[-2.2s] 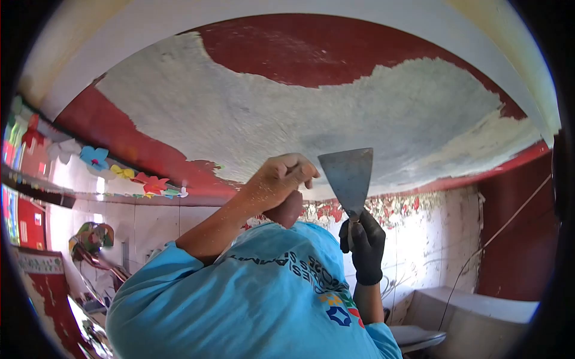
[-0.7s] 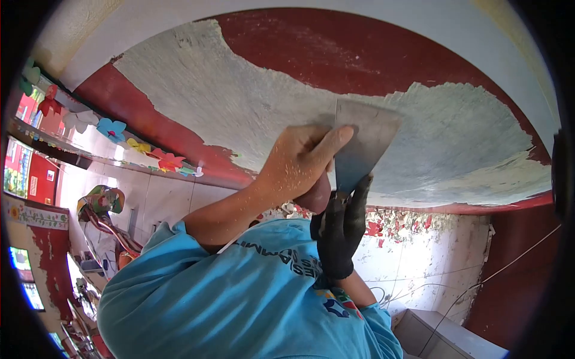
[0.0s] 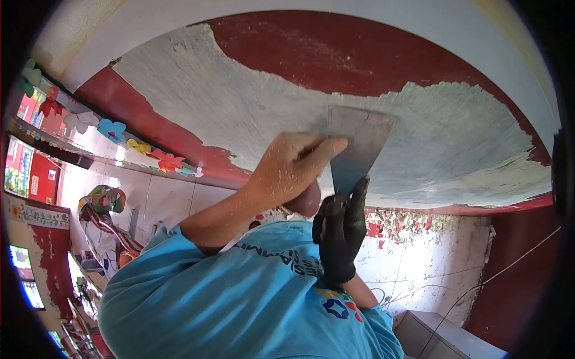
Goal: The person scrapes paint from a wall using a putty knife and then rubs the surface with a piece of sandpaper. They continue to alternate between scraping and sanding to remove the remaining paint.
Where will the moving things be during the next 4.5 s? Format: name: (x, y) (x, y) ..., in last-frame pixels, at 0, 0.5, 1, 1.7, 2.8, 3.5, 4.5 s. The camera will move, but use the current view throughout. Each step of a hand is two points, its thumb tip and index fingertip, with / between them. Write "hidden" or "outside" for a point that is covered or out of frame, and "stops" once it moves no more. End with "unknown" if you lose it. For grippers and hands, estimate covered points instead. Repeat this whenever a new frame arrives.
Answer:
metal putty knife with wooden handle: (354, 158) (360, 147) (354, 162) (401, 158) (389, 153) (375, 162) (384, 151)
reddish-brown piece of sandpaper: (305, 199) (311, 190) (304, 198) (343, 211) (358, 200) (346, 211) (364, 198)
left hand: (340, 139)/(322, 167) (347, 129)/(327, 159) (335, 146)/(324, 170) (388, 152)/(377, 169) (379, 129)/(373, 161) (359, 135)/(363, 164) (364, 125)/(371, 160)
right hand: (339, 202)/(364, 171) (339, 197)/(367, 167) (341, 206)/(362, 176) (383, 214)/(408, 176) (378, 208)/(402, 167) (371, 213)/(384, 178) (381, 207)/(388, 179)

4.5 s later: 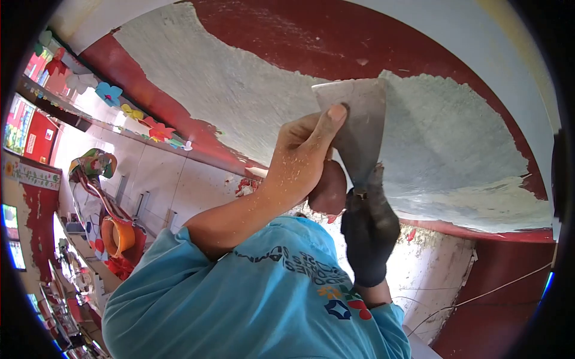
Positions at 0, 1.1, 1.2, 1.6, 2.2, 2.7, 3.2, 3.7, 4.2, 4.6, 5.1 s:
metal putty knife with wooden handle: (360, 144) (362, 143) (363, 146) (363, 142) (367, 141) (365, 139) (369, 146) (352, 156) (336, 141) (330, 140) (322, 139)
reddish-brown piece of sandpaper: (329, 188) (328, 185) (333, 190) (331, 189) (332, 182) (331, 186) (334, 193) (317, 200) (306, 182) (296, 189) (289, 187)
left hand: (339, 112)/(343, 150) (345, 111)/(349, 147) (343, 113)/(352, 147) (342, 110)/(344, 150) (351, 110)/(351, 151) (341, 105)/(350, 142) (354, 115)/(353, 152) (336, 127)/(339, 155) (320, 116)/(327, 137) (316, 130)/(314, 148) (311, 122)/(310, 139)
right hand: (351, 202)/(362, 174) (359, 204)/(375, 167) (360, 208)/(375, 169) (362, 204)/(375, 167) (367, 204)/(380, 169) (362, 208)/(367, 185) (368, 208)/(380, 177) (349, 200)/(363, 166) (328, 192)/(345, 161) (324, 191)/(340, 159) (313, 186)/(326, 157)

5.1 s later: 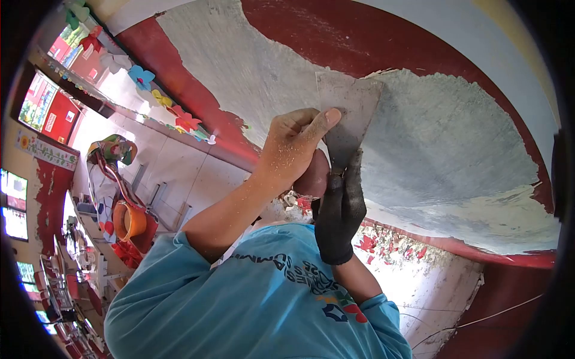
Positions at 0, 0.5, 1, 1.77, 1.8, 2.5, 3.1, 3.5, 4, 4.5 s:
metal putty knife with wooden handle: (346, 134) (336, 143) (344, 137) (325, 145) (321, 155) (315, 191) (349, 181) (326, 211) (318, 238) (312, 258)
reddish-brown piece of sandpaper: (312, 175) (302, 181) (311, 177) (290, 183) (285, 188) (228, 244) (212, 260) (235, 229) (213, 258) (221, 248)
left hand: (337, 114)/(335, 133) (327, 123)/(322, 138) (333, 116)/(322, 140) (312, 136)/(305, 155) (305, 149)/(296, 163) (267, 180)/(258, 179) (214, 253)/(211, 249) (239, 220)/(239, 218) (214, 249)/(215, 246) (217, 242)/(218, 238)
right hand: (334, 179)/(349, 153) (321, 178)/(343, 154) (336, 177)/(350, 152) (334, 186)/(342, 156) (334, 192)/(341, 164) (329, 221)/(335, 200) (359, 210)/(369, 190) (336, 240)/(344, 224) (322, 322)/(325, 320) (308, 276)/(311, 270)

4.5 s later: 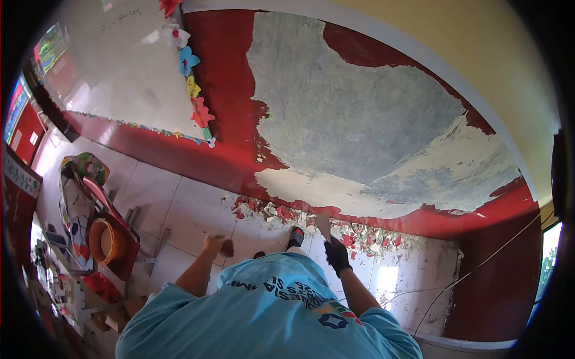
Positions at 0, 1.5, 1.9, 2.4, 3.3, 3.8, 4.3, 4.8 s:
metal putty knife with wooden handle: (324, 228) (369, 192) (362, 174) (347, 155) (341, 175) (330, 182) (324, 180) (324, 185)
reddish-brown piece of sandpaper: (226, 248) (352, 173) (349, 153) (320, 129) (320, 147) (313, 149) (290, 142) (308, 150)
left hand: (222, 242)/(222, 238) (366, 170)/(359, 178) (350, 147)/(346, 144) (312, 121)/(313, 122) (325, 160)/(318, 130) (319, 163)/(305, 140) (278, 142)/(280, 143) (306, 151)/(308, 159)
right hand: (326, 244)/(325, 241) (380, 212)/(380, 190) (377, 191)/(376, 170) (363, 177)/(353, 156) (361, 182)/(343, 195) (348, 192)/(331, 209) (343, 190)/(339, 203) (346, 192)/(345, 210)

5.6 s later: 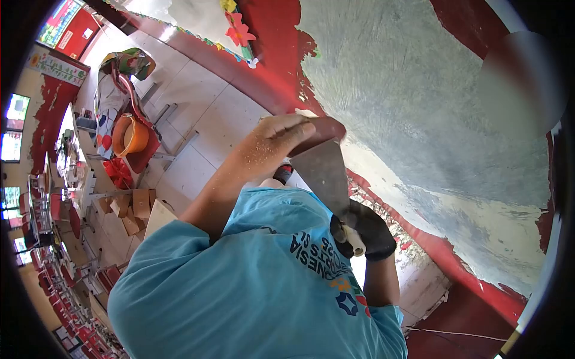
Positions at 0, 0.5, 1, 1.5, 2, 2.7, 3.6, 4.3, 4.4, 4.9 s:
metal putty knife with wooden handle: (328, 182) (361, 159) (345, 162) (328, 173) (335, 172) (345, 148) (417, 129) (488, 135) (487, 137) (494, 131)
reddish-brown piece of sandpaper: (322, 133) (303, 126) (318, 146) (328, 134) (305, 127) (300, 138) (311, 125) (339, 117) (349, 120) (466, 151)
left hand: (309, 128)/(310, 134) (290, 112)/(288, 116) (314, 130)/(308, 132) (319, 138)/(314, 137) (302, 120)/(304, 122) (296, 122)/(300, 128) (313, 102)/(317, 114) (358, 94)/(347, 113) (368, 95)/(357, 113) (492, 119)/(481, 137)
right hand: (348, 213)/(335, 217) (372, 183)/(361, 180) (357, 185)/(346, 189) (351, 203)/(340, 207) (353, 196)/(345, 203) (352, 184)/(349, 173) (425, 180)/(410, 145) (474, 185)/(476, 156) (474, 184)/(484, 156) (480, 191)/(497, 156)

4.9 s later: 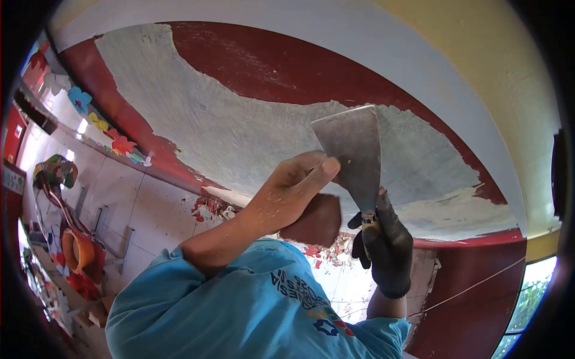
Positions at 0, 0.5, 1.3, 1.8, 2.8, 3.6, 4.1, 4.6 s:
metal putty knife with wooden handle: (358, 166) (349, 155) (351, 168) (348, 168) (349, 166) (346, 162) (321, 145) (335, 177)
reddish-brown piece of sandpaper: (314, 219) (321, 192) (316, 199) (318, 199) (318, 201) (318, 196) (297, 189) (269, 192)
left hand: (338, 168)/(341, 183) (322, 134)/(335, 155) (326, 152)/(325, 173) (317, 149)/(322, 172) (318, 145)/(322, 171) (319, 136)/(332, 165) (290, 129)/(308, 149) (296, 156)/(290, 149)
right hand: (365, 232)/(374, 188) (357, 225)/(360, 198) (347, 230)/(353, 202) (351, 232)/(356, 201) (357, 233)/(365, 203) (358, 221)/(368, 181) (347, 219)/(346, 173) (366, 239)/(367, 201)

